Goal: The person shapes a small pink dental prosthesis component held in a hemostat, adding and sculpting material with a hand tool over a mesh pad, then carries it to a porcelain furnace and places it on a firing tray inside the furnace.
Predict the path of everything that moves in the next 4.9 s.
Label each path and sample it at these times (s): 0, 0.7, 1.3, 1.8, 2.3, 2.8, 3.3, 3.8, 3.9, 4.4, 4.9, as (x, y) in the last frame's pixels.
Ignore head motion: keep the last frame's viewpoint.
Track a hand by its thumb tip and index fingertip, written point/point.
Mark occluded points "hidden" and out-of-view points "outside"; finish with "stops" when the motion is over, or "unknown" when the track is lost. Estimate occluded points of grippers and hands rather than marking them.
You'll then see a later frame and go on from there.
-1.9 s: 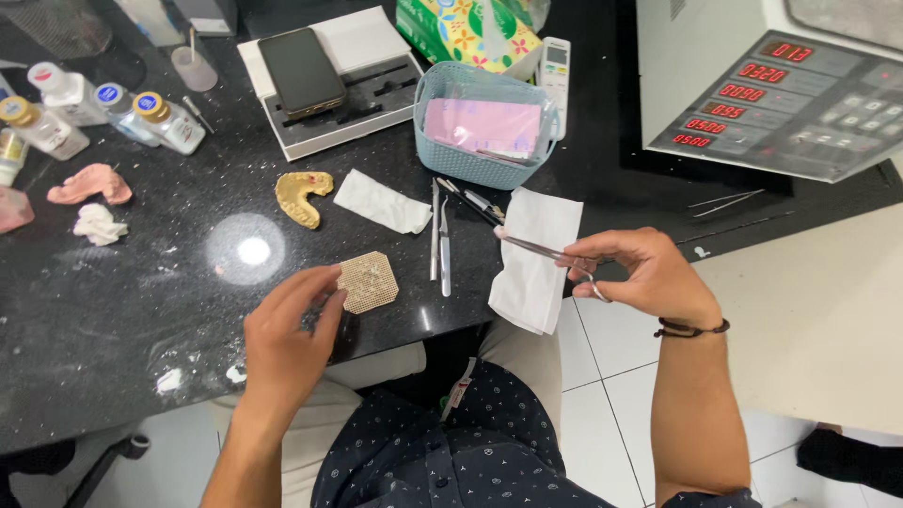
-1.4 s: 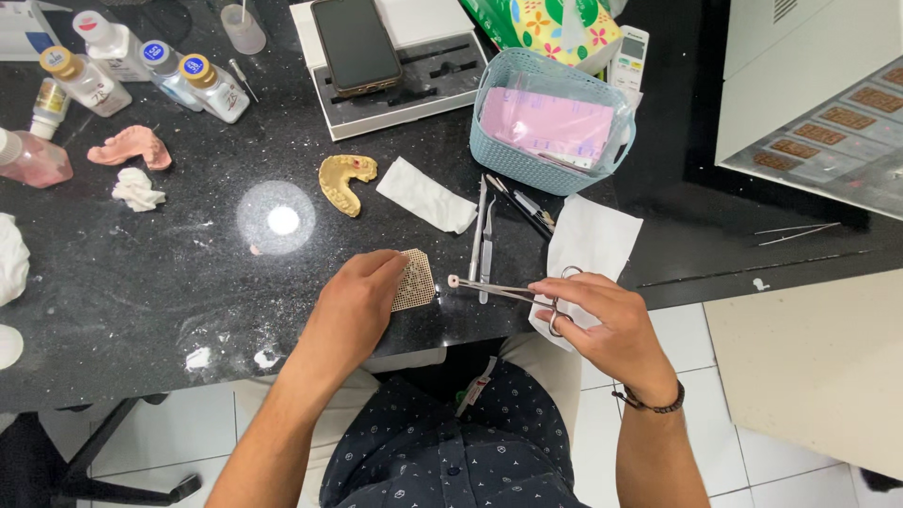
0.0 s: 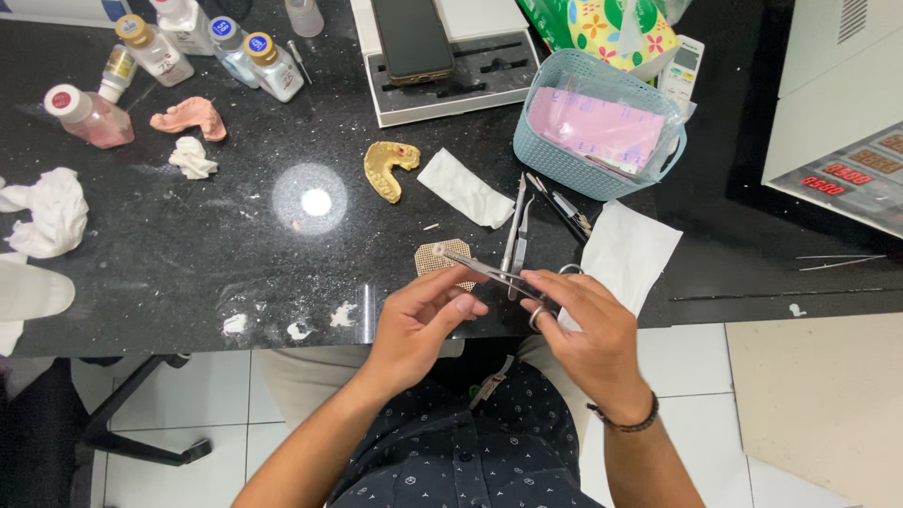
steel hemostat holding a small pink dental crown: (505, 278) (453, 315) (479, 333) (519, 348) (477, 334) (465, 341) (484, 302) (465, 293) (471, 301) (467, 251) (359, 72)
left hand: (468, 299)/(477, 266) (447, 295)/(468, 290) (481, 321)/(488, 304) (524, 363)/(527, 340) (512, 361)/(523, 319) (512, 357)/(521, 316) (495, 340)/(510, 298) (449, 286)/(471, 265) (452, 299)/(477, 279) (461, 246)/(480, 221) (359, 49)/(374, 25)
right hand: (534, 306)/(534, 275) (479, 388)/(494, 374) (505, 401)/(496, 341) (485, 370)/(488, 374) (440, 341)/(394, 329) (434, 350)/(387, 339) (430, 323)/(423, 274) (486, 322)/(499, 297) (495, 337)/(505, 318) (464, 298)/(457, 288) (362, 121)/(359, 117)

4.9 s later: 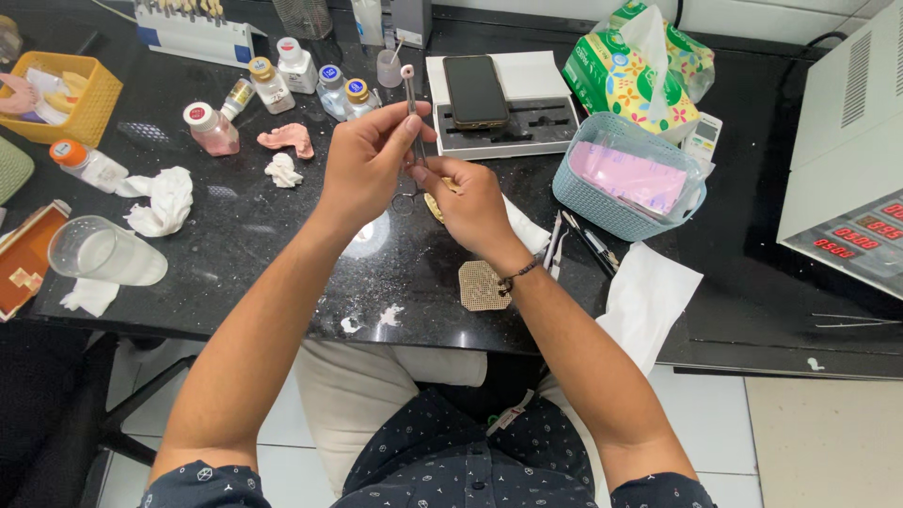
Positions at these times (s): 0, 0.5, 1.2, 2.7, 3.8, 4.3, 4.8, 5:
steel hemostat holding a small pink dental crown: (415, 134) (381, 137) (394, 101) (435, 168) (476, 262) (483, 294) (481, 307) (480, 310)
left hand: (418, 119)/(430, 104) (355, 126)/(371, 112) (350, 100)/(364, 88) (426, 163)/(435, 143) (479, 264)/(484, 236) (500, 324)/(511, 294) (487, 335)/(509, 318) (489, 340)/(509, 323)
right hand: (412, 169)/(409, 166) (407, 159)/(410, 160) (433, 89)/(433, 78) (432, 218)/(426, 201) (463, 253)/(475, 243) (477, 282)/(476, 255) (465, 292)/(464, 259) (461, 289)/(463, 260)

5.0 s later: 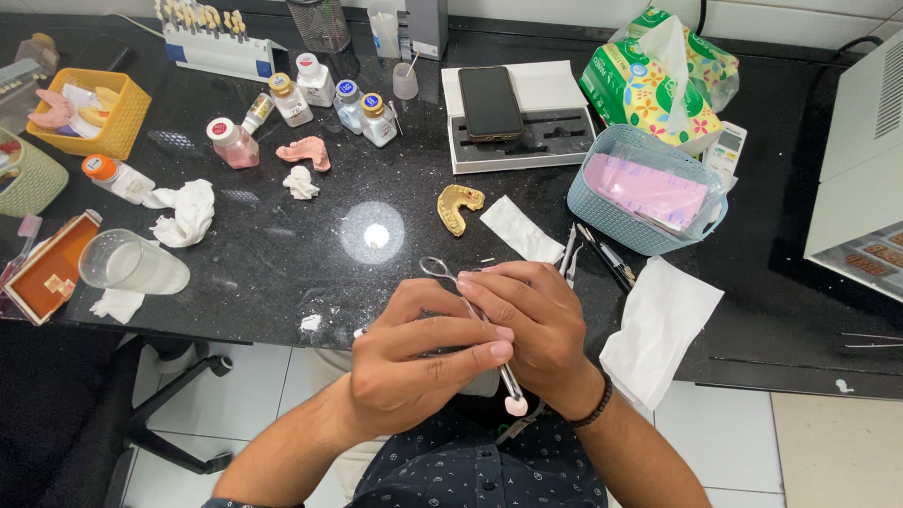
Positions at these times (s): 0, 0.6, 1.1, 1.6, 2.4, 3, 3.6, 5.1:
steel hemostat holding a small pink dental crown: (483, 332) (477, 339) (464, 335) (482, 330) (466, 273) (457, 258) (521, 390) (532, 380)
left hand: (491, 362)/(509, 348) (489, 372)/(504, 352) (455, 308)/(459, 286) (468, 300)/(469, 286) (458, 244)/(463, 230) (436, 217)/(449, 216) (527, 368)/(530, 368) (530, 359)/(529, 355)
right hand: (465, 309)/(466, 281) (460, 313)/(455, 282) (471, 349)/(486, 368) (497, 326)/(487, 358) (479, 286)/(470, 295) (483, 287)/(467, 268) (515, 419)/(518, 404) (548, 405)/(509, 414)

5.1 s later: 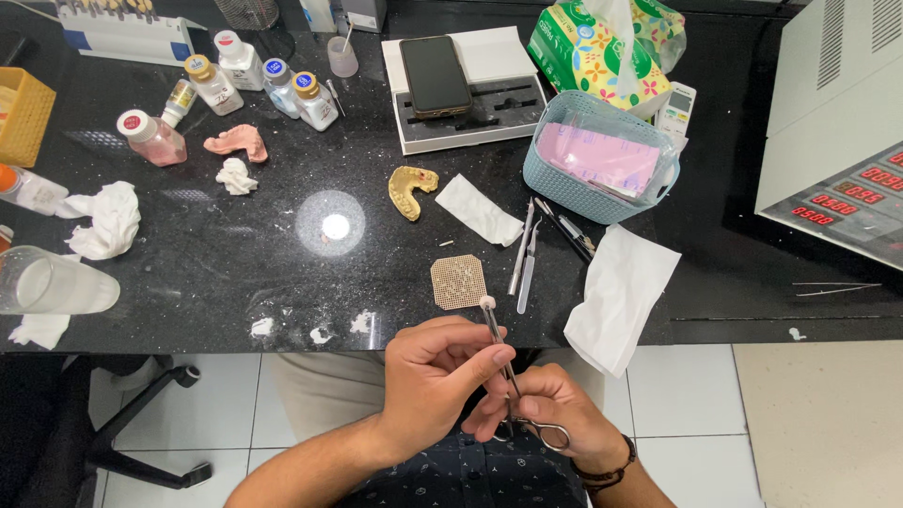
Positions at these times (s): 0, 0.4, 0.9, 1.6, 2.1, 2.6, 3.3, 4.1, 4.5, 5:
steel hemostat holding a small pink dental crown: (506, 371) (501, 365) (505, 380) (500, 367) (491, 368) (489, 349) (495, 388) (511, 338) (526, 322) (498, 338)
left hand: (502, 350)/(501, 346) (507, 345)/(503, 336) (510, 366)/(504, 348) (499, 371)/(499, 358) (494, 371)/(493, 349) (476, 342)/(480, 328) (481, 361)/(493, 358) (424, 299)/(440, 319) (402, 310)/(411, 324) (449, 323)/(449, 313)
right hand: (526, 396)/(486, 408) (511, 388)/(484, 398) (517, 404)/(487, 421) (509, 396)/(482, 398) (508, 389)/(491, 364) (497, 366)/(477, 356) (511, 389)/(477, 399) (507, 387)/(507, 329) (516, 368)/(520, 310) (488, 383)/(504, 334)

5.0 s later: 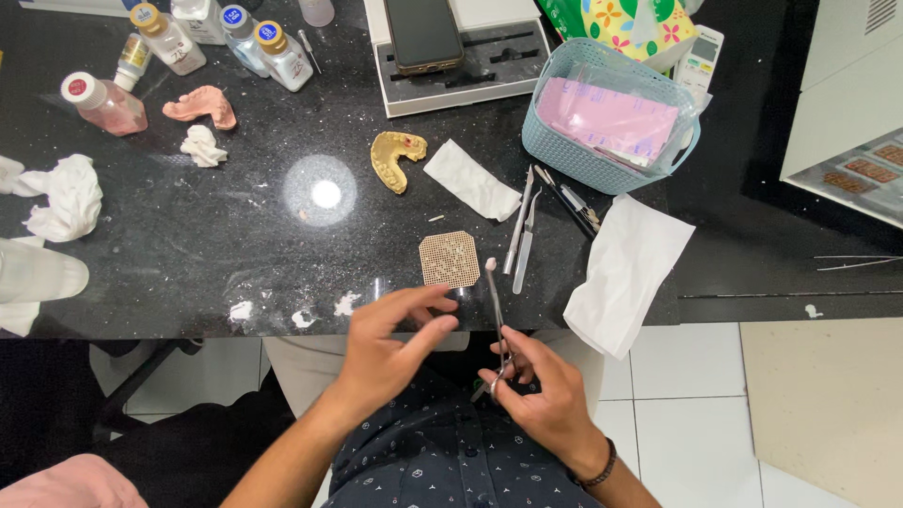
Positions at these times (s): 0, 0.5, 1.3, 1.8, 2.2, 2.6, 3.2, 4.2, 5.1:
steel hemostat holding a small pink dental crown: (499, 330) (440, 327) (466, 348) (489, 391) (484, 412) (491, 408) (496, 413) (478, 405) (480, 425)
left hand: (444, 319)/(444, 306) (438, 318)/(448, 305) (470, 364)/(472, 326) (492, 396)/(494, 364) (489, 407)/(502, 388) (487, 419)/(498, 400) (492, 425)/(494, 403) (481, 414)/(473, 410) (479, 438)/(495, 446)
right hand: (488, 377)/(506, 326) (443, 398)/(450, 354) (484, 355)/(488, 340) (493, 366)/(491, 368) (492, 370)/(492, 382) (492, 395)/(495, 390) (490, 415)/(496, 400) (481, 391)/(486, 388) (487, 412)/(485, 402)

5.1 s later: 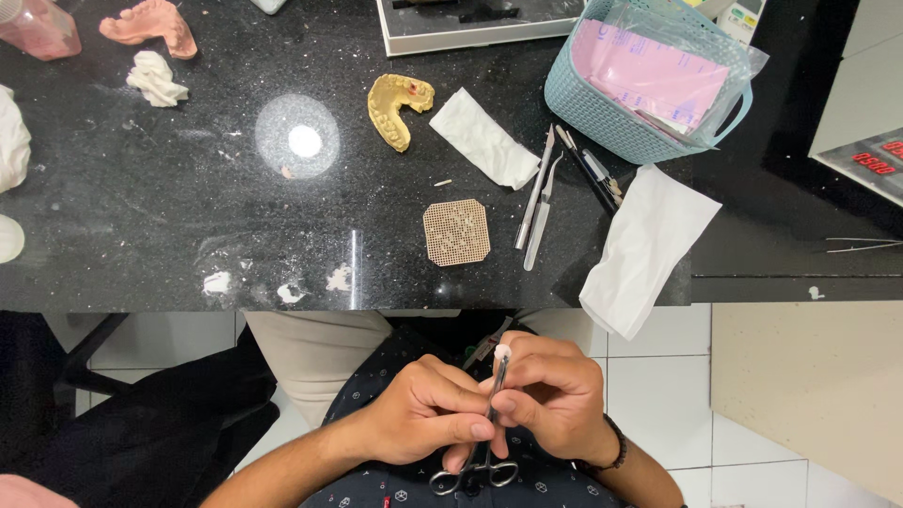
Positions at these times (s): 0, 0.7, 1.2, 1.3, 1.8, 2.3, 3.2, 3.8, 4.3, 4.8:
steel hemostat holding a small pink dental crown: (488, 413) (491, 424) (492, 424) (492, 424) (491, 427) (491, 427) (491, 422) (490, 418) (491, 399) (441, 347)
left hand: (487, 427)/(503, 434) (487, 438)/(505, 441) (484, 429)/(503, 439) (482, 426)/(504, 438) (483, 420)/(499, 441) (485, 415)/(497, 443) (484, 405)/(513, 428) (484, 404)/(512, 426) (487, 387)/(519, 389) (428, 330)/(467, 336)
right hand: (499, 402)/(494, 389) (496, 424)/(501, 406) (493, 422)/(498, 399) (493, 420)/(498, 395) (486, 413)/(501, 390) (490, 409)/(499, 389) (488, 394)/(499, 382) (488, 392)/(497, 379) (493, 370)/(494, 359) (502, 368)/(503, 350)

